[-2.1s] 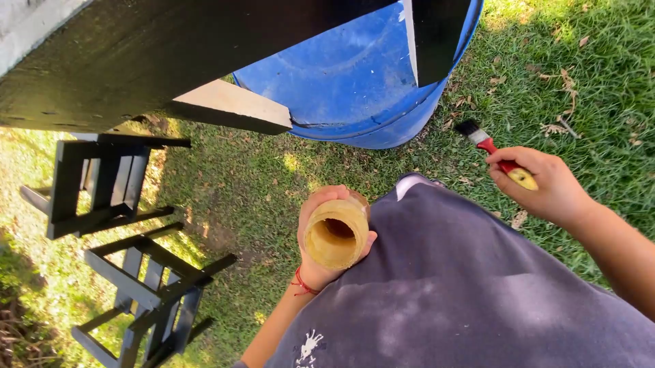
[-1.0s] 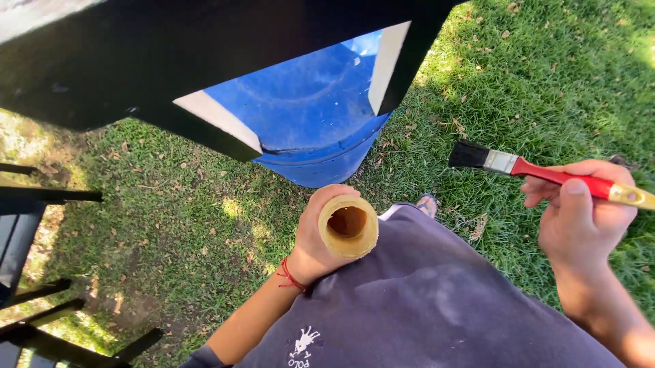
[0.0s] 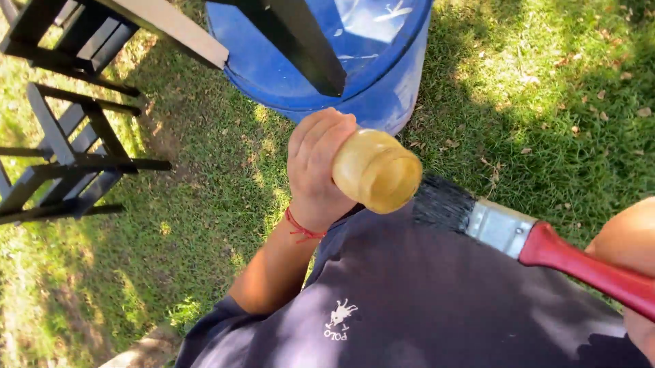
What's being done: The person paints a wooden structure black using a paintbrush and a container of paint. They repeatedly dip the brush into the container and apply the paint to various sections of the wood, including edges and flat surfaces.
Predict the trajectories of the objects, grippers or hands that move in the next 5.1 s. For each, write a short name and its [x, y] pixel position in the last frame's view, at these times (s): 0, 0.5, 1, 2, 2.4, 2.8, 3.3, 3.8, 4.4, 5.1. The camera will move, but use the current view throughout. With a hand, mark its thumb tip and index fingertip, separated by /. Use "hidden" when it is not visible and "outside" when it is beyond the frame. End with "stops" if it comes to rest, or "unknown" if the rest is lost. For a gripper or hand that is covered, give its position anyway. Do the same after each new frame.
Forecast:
paintbrush with red and yellow handle: [513, 193] [423, 177] [460, 68] [521, 51] [459, 82] [432, 112] [456, 49] [428, 30] [394, 32] [388, 25]
yellowish paint jar: [374, 170] [299, 135] [355, 96] [410, 80] [365, 118] [360, 129] [353, 118] [309, 126] [237, 193] [278, 183]
left hand: [385, 150]/[351, 126] [287, 124]/[267, 98] [333, 94]/[311, 71] [404, 70]/[363, 63] [372, 109]/[320, 101] [325, 111]/[317, 106] [348, 110]/[312, 98] [342, 124]/[283, 108] [279, 194]/[234, 174] [316, 183]/[262, 160]

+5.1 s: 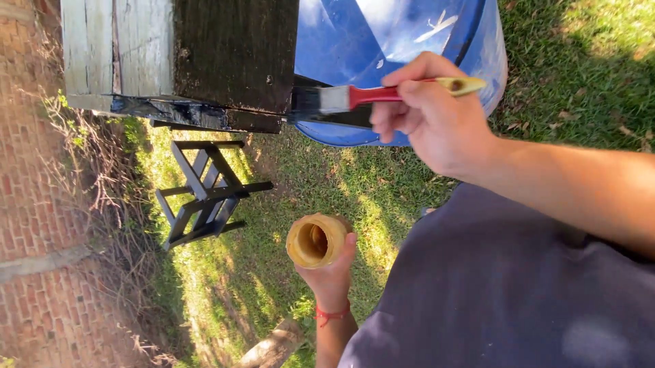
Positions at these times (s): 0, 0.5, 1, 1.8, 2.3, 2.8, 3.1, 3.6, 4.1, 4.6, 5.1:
paintbrush with red and yellow handle: [381, 94] [368, 94] [390, 97] [371, 107] [414, 124] [374, 138] [391, 144] [390, 152] [373, 107] [429, 129] [423, 138]
yellowish paint jar: [318, 240] [274, 232] [274, 238] [289, 237] [285, 235] [286, 237] [283, 238] [288, 241] [295, 244] [289, 242] [286, 241]
left hand: [353, 236]/[304, 220] [304, 231]/[258, 212] [305, 235]/[259, 216] [321, 236]/[277, 216] [318, 234]/[277, 213] [319, 236]/[276, 215] [316, 237]/[273, 217] [320, 240]/[280, 220] [327, 242]/[286, 219] [322, 239]/[281, 219] [319, 239]/[275, 220]
right hand: [399, 87]/[393, 91] [389, 87]/[382, 91] [421, 85]/[412, 95] [387, 100]/[381, 106] [423, 123]/[417, 128] [383, 134]/[378, 138] [405, 144]/[395, 143] [400, 165]/[392, 156] [387, 102]/[379, 99] [436, 129]/[431, 128] [430, 140]/[422, 140]

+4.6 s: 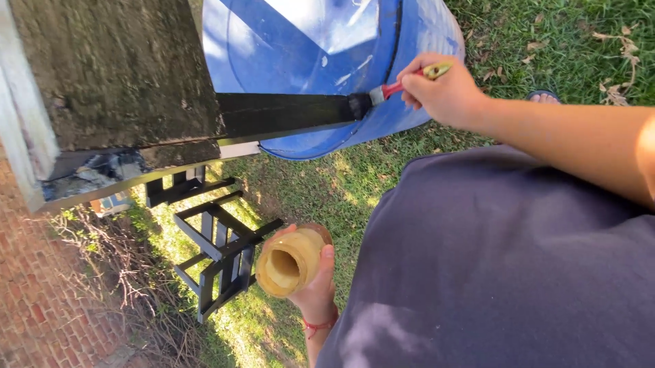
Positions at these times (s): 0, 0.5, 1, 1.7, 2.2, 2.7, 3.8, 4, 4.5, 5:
paintbrush with red and yellow handle: [397, 88] [394, 98] [380, 50] [393, 95] [388, 119] [334, 78] [386, 94] [356, 87] [309, 78] [326, 95]
right hand: [404, 85]/[399, 86] [402, 97]/[394, 101] [407, 31]/[402, 37] [401, 90]/[396, 97] [391, 121]/[389, 128] [347, 63]/[341, 66] [392, 90]/[388, 98] [361, 77]/[357, 84] [331, 59]/[321, 63] [341, 79]/[334, 86]

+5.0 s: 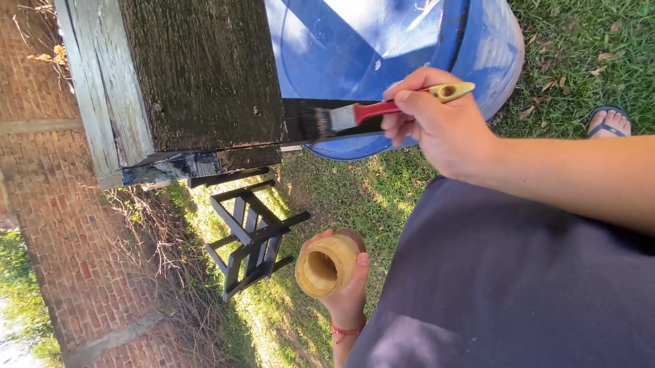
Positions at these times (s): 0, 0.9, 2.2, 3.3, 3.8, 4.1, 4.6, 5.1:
paintbrush with red and yellow handle: [381, 108] [431, 111] outside outside outside outside outside outside
yellowish paint jar: [329, 264] [328, 262] [402, 206] outside outside outside outside outside
left hand: [365, 253]/[317, 239] [363, 253]/[314, 241] [445, 201]/[387, 177] outside outside outside outside outside/[361, 13]
right hand: [397, 93]/[390, 100] [440, 104]/[435, 112] outside outside unknown

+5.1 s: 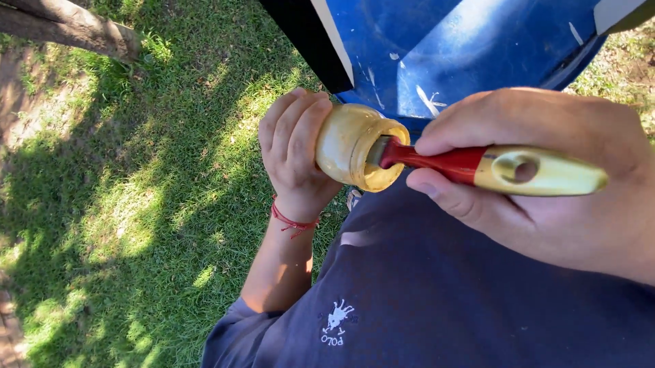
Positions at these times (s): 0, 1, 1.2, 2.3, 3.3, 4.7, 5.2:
paintbrush with red and yellow handle: [461, 166] [471, 137] [450, 147] [455, 33] outside [386, 49] [381, 32]
yellowish paint jar: [360, 147] [375, 146] [374, 144] [329, 138] [289, 189] [292, 194] [286, 193]
left hand: [348, 133]/[327, 108] [386, 138]/[343, 107] [378, 132]/[345, 104] [349, 144]/[311, 114] [322, 185]/[279, 164] [322, 193]/[279, 174] [319, 191]/[274, 172]
right hand: [410, 179]/[420, 156] [438, 155]/[436, 137] [430, 162]/[430, 135] [484, 32]/[471, 22] outside [394, 41]/[387, 45] [388, 25]/[382, 25]

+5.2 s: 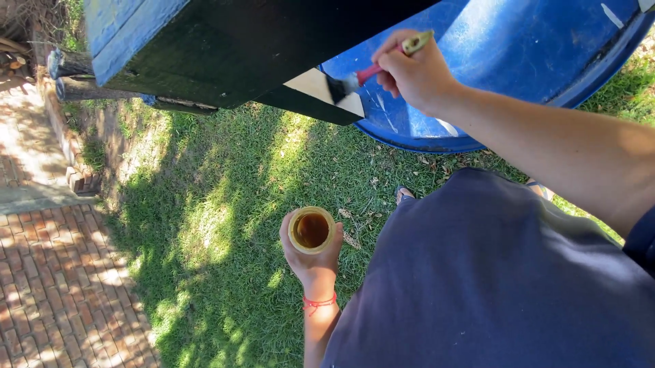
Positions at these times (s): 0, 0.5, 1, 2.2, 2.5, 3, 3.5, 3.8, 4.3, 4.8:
paintbrush with red and yellow handle: [377, 68] [390, 81] [381, 47] [381, 76] [405, 79] [370, 57] [366, 58] [363, 59] [409, 22] [385, 53]
yellowish paint jar: [311, 230] [309, 235] [311, 240] [307, 233] [307, 233] [308, 233] [308, 233] [309, 236] [309, 235] [304, 243]
left hand: [341, 224]/[299, 212] [340, 230]/[299, 217] [340, 234]/[300, 223] [337, 228]/[297, 215] [337, 226]/[296, 214] [338, 227]/[297, 215] [337, 221]/[293, 208] [339, 229]/[297, 217] [340, 228]/[299, 217] [334, 235]/[295, 225]
right hand: [382, 60]/[376, 63] [396, 74]/[389, 80] [405, 40]/[395, 40] [390, 68]/[386, 71] [408, 74]/[403, 78] [374, 47]/[367, 56] [357, 15]/[343, 45] [374, 48]/[368, 60] [404, 17]/[391, 33] [395, 39]/[388, 45]

